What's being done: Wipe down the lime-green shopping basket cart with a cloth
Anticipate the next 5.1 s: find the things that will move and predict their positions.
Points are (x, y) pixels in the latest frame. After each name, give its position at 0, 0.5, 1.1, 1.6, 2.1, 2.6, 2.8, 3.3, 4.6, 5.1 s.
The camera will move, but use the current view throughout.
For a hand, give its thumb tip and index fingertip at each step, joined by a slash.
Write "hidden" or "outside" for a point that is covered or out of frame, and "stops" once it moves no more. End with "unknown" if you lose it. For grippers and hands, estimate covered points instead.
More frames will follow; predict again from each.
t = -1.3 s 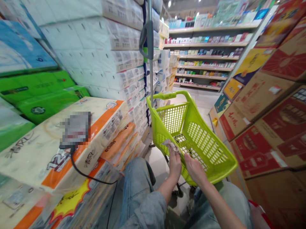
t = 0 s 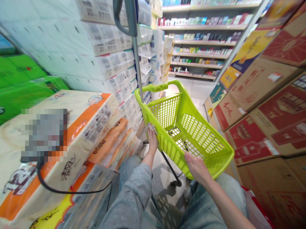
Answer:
lime-green shopping cart: (180, 130) (180, 131) (180, 134) (179, 135) (175, 136) (176, 136) (179, 135) (178, 135) (184, 135) (184, 132)
white patterned cloth: (150, 129) (160, 145) (161, 149) (166, 155) (145, 138) (157, 140) (167, 134) (153, 125) (158, 128) (149, 130)
left hand: (153, 130)/(151, 124) (163, 146)/(165, 144) (165, 147)/(165, 145) (170, 153)/(171, 149) (152, 140)/(151, 134) (161, 146)/(164, 139) (171, 146)/(174, 134) (155, 130)/(160, 127) (163, 129)/(160, 129) (136, 126)/(141, 124)
right hand: (185, 154)/(180, 155) (187, 154)/(181, 154) (186, 154)/(183, 159) (185, 155)/(183, 161) (187, 158)/(182, 159) (189, 156)/(186, 159) (190, 156)/(186, 159) (193, 156)/(188, 160) (205, 150)/(201, 153) (183, 140)/(182, 145)

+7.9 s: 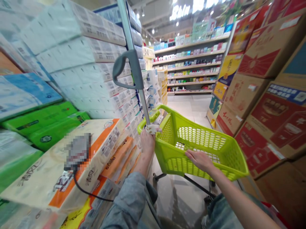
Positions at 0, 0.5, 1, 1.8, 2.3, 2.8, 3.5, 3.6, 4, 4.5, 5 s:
white patterned cloth: (153, 129) (154, 130) (152, 120) (153, 131) (153, 139) (151, 136) (138, 139) (157, 147) (170, 153) (163, 155) (162, 154)
left hand: (154, 132)/(152, 130) (157, 132)/(156, 134) (153, 118)/(155, 118) unknown
right hand: (186, 153)/(189, 159) (184, 148)/(186, 155) (177, 147)/(179, 154) (178, 147)/(180, 156) (179, 149)/(181, 157) (179, 149)/(182, 157) (191, 145)/(196, 155) (191, 145)/(196, 154) (190, 144)/(194, 154) (193, 144)/(197, 154) (193, 143)/(195, 150)

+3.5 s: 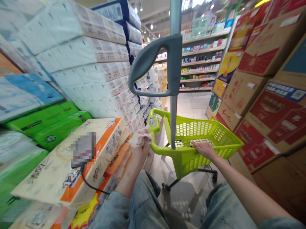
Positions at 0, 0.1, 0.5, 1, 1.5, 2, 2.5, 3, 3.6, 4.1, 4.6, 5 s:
lime-green shopping cart: (191, 141) (190, 141) (190, 141) (189, 141) (189, 140) (187, 137) (186, 136) (185, 137) (184, 139) (186, 138) stops
white patterned cloth: (142, 138) (160, 145) (172, 151) (165, 152) (164, 151) (173, 149) (158, 140) (162, 137) (167, 150) (178, 149) (175, 142) (182, 144)
left hand: (148, 138)/(150, 138) (163, 149)/(162, 149) (172, 159)/(164, 153) (166, 153)/(166, 153) (162, 147)/(167, 145) (173, 148)/(173, 150) (161, 137)/(161, 133) (164, 134)/(162, 132) (175, 158)/(167, 144) (181, 153)/(176, 155) (183, 143)/(176, 148) (190, 146)/(186, 149)
right hand: (192, 142)/(197, 151) (191, 142)/(196, 151) (191, 142)/(195, 150) (194, 142)/(198, 150) (194, 141)/(195, 147) (189, 134)/(186, 144) (191, 136)/(189, 146) (194, 135)/(191, 145) (195, 137)/(191, 147) (196, 136)/(194, 146) (197, 139)/(190, 143) (201, 142)/(194, 147)

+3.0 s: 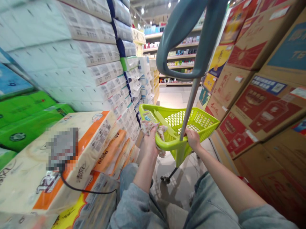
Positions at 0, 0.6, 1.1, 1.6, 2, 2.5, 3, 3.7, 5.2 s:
white patterned cloth: (154, 130) (160, 143) (171, 141) (168, 135) (175, 136) (180, 144) (183, 138) (172, 122) (170, 118)
left hand: (157, 126)/(155, 125) (168, 150)/(160, 137) (174, 145)/(169, 147) (176, 136)/(168, 140) (183, 138)/(178, 141) (180, 147)/(183, 140) (185, 145)/(190, 137) (175, 126)/(176, 122) (175, 120)/(174, 116)
right hand: (186, 128)/(183, 137) (187, 129)/(183, 139) (188, 128)/(186, 138) (189, 131)/(182, 135) (194, 134)/(186, 138) (197, 130)/(193, 138) (203, 129)/(198, 137) (201, 127)/(196, 128) (193, 132)/(196, 136)

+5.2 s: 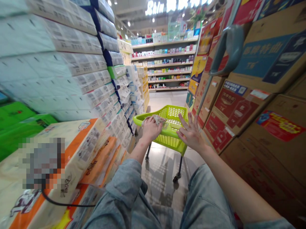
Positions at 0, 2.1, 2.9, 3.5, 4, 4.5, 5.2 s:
white patterned cloth: (158, 121) hidden (161, 134) (155, 131) (161, 130) (156, 144) (155, 135)
right hand: (178, 132)/(181, 135) (184, 128)/(188, 135) (185, 126)/(190, 134) (184, 127)/(190, 134) (186, 126)/(192, 134) (188, 127)/(192, 134) (190, 124)/(193, 131)

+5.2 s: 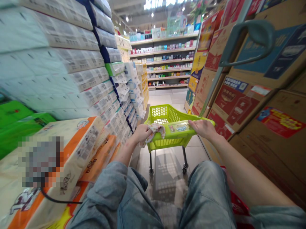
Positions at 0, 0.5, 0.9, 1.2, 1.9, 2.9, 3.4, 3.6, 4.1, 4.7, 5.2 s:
lime-green shopping cart: (169, 125) (171, 126) (173, 126) (172, 126) (168, 133) (165, 135) (167, 133) (167, 132) (166, 133) (164, 134) (164, 132)
white patterned cloth: (154, 132) (157, 136) (164, 138) (161, 140) (177, 158) (179, 136) (187, 128) (186, 128) (186, 130) (178, 142) (174, 149)
left hand: (153, 128)/(148, 135) (156, 137)/(154, 136) (161, 137)/(161, 139) (160, 140)/(160, 138) (177, 148)/(177, 148) (178, 140)/(182, 131) (188, 127)/(189, 120) unknown
right hand: (189, 121)/(193, 128) (180, 120)/(182, 126) (185, 119)/(187, 126) (186, 119)/(186, 124) (189, 119)/(193, 119) (192, 120)/(192, 116) (196, 118)/(196, 110) (193, 119)/(196, 110) (194, 119)/(196, 112) (193, 118)/(195, 112) (194, 111)/(193, 111)

